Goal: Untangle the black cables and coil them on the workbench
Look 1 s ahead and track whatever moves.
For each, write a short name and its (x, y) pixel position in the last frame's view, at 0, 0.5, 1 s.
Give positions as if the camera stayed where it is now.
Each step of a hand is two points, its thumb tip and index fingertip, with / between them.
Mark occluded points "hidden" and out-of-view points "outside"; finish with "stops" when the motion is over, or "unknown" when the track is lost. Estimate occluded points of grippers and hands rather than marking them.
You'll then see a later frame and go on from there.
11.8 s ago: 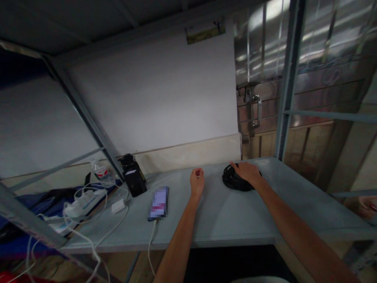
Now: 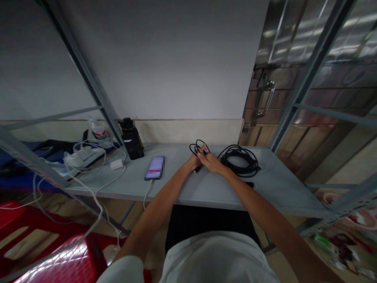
short black cable: (200, 151) (196, 149) (190, 145)
left hand: (207, 144)/(208, 152) (202, 145)/(201, 148) unknown
right hand: (197, 154)/(203, 166) (202, 149)/(203, 159) (204, 149)/(205, 146)

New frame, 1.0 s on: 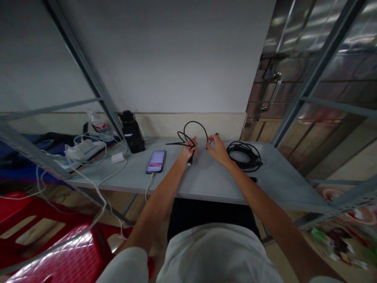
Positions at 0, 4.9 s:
short black cable: (191, 139) (201, 147)
right hand: (206, 143)/(207, 140) (202, 147)/(203, 147)

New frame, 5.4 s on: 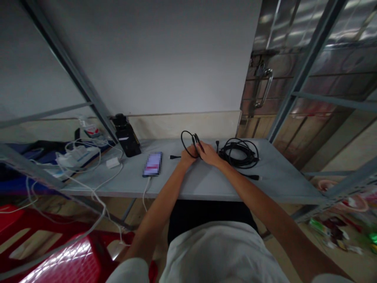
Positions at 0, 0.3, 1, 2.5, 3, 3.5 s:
short black cable: (191, 145) (188, 147) (204, 139) (194, 141) (190, 138) (189, 142)
right hand: (195, 146)/(195, 149) (187, 162)/(191, 154) (206, 134)/(204, 139) (196, 140)/(199, 148) (190, 151)/(193, 149) (188, 156)/(189, 154)

